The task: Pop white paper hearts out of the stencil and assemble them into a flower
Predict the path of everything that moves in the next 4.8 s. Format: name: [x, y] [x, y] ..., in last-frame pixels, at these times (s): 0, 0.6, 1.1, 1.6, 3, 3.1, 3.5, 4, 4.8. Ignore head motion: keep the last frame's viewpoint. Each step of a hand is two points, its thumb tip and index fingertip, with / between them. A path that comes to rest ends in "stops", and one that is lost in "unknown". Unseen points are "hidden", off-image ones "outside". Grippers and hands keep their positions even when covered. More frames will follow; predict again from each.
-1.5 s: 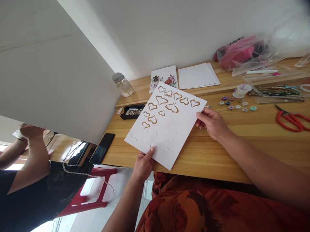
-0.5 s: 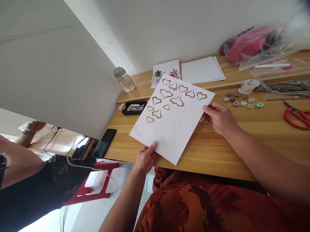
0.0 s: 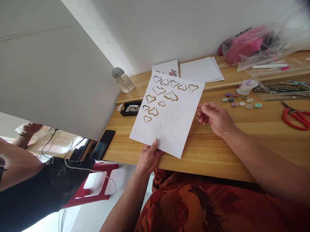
white paper stencil sheet with heart cutouts: [167, 111] [161, 111] [163, 111] [164, 111] [175, 109] [177, 110] [176, 110] [172, 111] [177, 110]
left hand: [157, 139]/[157, 132] [156, 138]/[155, 132] [156, 138]/[156, 132] [157, 139]/[157, 132] [146, 132]/[151, 129] [144, 132]/[151, 132] [151, 132]/[155, 132] [151, 130]/[156, 128] [165, 135]/[161, 128]
right hand: [201, 106]/[198, 109] [215, 96]/[213, 99] [206, 103]/[205, 103] [194, 113]/[192, 113] [197, 112]/[199, 110] [198, 111]/[200, 109] [199, 110]/[201, 109] [197, 111]/[196, 112] [193, 114]/[190, 115]

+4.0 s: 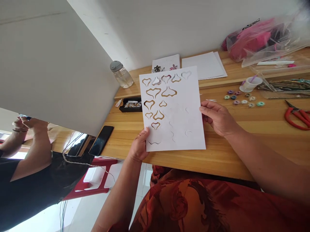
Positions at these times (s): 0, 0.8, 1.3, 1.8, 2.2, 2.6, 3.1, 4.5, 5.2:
white paper stencil sheet with heart cutouts: [171, 108] [177, 107] [176, 104] [176, 105] [162, 104] [154, 119] [159, 123] stops
left hand: [150, 127]/[155, 125] [164, 132]/[160, 125] [169, 132]/[159, 123] [161, 128]/[161, 125] [154, 123]/[154, 119] [148, 127]/[150, 123] [150, 133]/[152, 130] [166, 150]/[165, 139] [160, 163]/[160, 149]
right hand: [198, 109]/[197, 109] [194, 111]/[190, 112] [195, 109]/[191, 110] [196, 109]/[194, 111] [199, 108]/[199, 97] [179, 138]/[171, 128] [174, 148]/[168, 135] [173, 148]/[168, 137] [173, 153]/[165, 141]

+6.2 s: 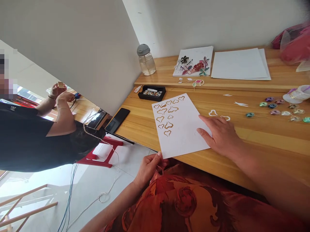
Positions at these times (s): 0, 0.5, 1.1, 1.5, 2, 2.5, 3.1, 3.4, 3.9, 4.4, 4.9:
white paper stencil sheet with heart cutouts: [179, 122] [177, 128] [178, 126] [180, 126] [183, 119] [195, 87] [198, 87] [196, 89] [194, 91] stops
left hand: [162, 151]/[167, 162] [161, 153]/[161, 160] [161, 155]/[156, 143] [155, 130]/[156, 137] [161, 113]/[163, 114] [172, 79]/[174, 80] [174, 81]/[177, 83] [174, 80]/[176, 84] [177, 83]/[175, 87] stops
right hand: [200, 128]/[199, 117] [202, 126]/[197, 121] [205, 124]/[200, 119] [204, 126]/[200, 118] [209, 120]/[211, 107] [240, 104]/[228, 103] [230, 107]/[226, 108] [227, 107]/[224, 109] [226, 108]/[222, 110] stops

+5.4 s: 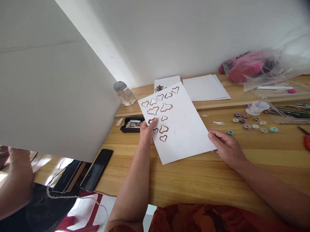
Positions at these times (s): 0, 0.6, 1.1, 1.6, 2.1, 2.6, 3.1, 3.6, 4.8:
white paper stencil sheet with heart cutouts: [174, 122] [172, 122] [172, 122] [172, 121] [172, 121] [172, 121] [153, 115] [162, 119] [170, 120]
left hand: [158, 118]/[156, 118] [156, 118]/[154, 117] [155, 118]/[153, 117] [157, 119]/[154, 116] [158, 120]/[154, 117] [157, 120]/[153, 116] [145, 118]/[141, 114] [150, 119]/[147, 114] [156, 120]/[152, 117]
right hand: [208, 134]/[204, 136] [207, 135]/[204, 135] [207, 135]/[204, 136] [206, 137]/[204, 136] [207, 137]/[204, 136] [207, 137]/[203, 134] [233, 123]/[228, 118] [212, 132]/[203, 131] [204, 140]/[202, 142]

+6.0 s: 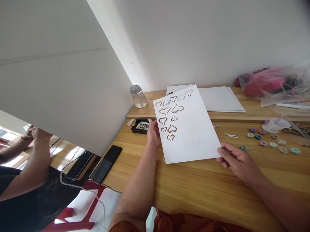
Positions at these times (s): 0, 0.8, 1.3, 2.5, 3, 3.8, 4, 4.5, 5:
white paper stencil sheet with heart cutouts: [185, 124] [185, 122] [186, 121] [187, 122] [188, 122] [176, 138] stops
left hand: [150, 118]/[162, 119] [150, 118]/[161, 120] [156, 119]/[162, 122] [161, 122]/[161, 129] [149, 117]/[155, 119] [151, 118]/[141, 117] [153, 119]/[140, 116] [153, 120]/[145, 117] [152, 121]/[145, 119]
right hand: [217, 148]/[214, 148] [217, 147]/[214, 146] [218, 147]/[214, 146] [220, 146]/[214, 146] [219, 147]/[215, 145] [212, 156]/[209, 153] stops

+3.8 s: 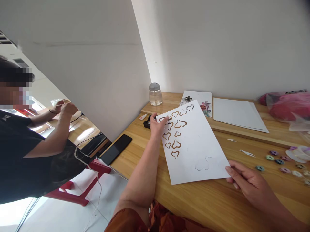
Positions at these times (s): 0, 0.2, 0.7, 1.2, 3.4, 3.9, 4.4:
white paper stencil sheet with heart cutouts: [189, 142] [189, 142] [189, 142] [188, 143] [241, 105] [238, 108] [238, 109]
left hand: [168, 117]/[157, 113] [169, 119]/[156, 113] [169, 119]/[161, 115] [168, 119]/[161, 116] [173, 124]/[171, 124] stops
right hand: [225, 167]/[220, 165] [225, 168]/[220, 164] [225, 169]/[219, 165] [224, 168]/[220, 166] [265, 109]/[265, 112] [256, 118]/[261, 117] [260, 118]/[259, 121]

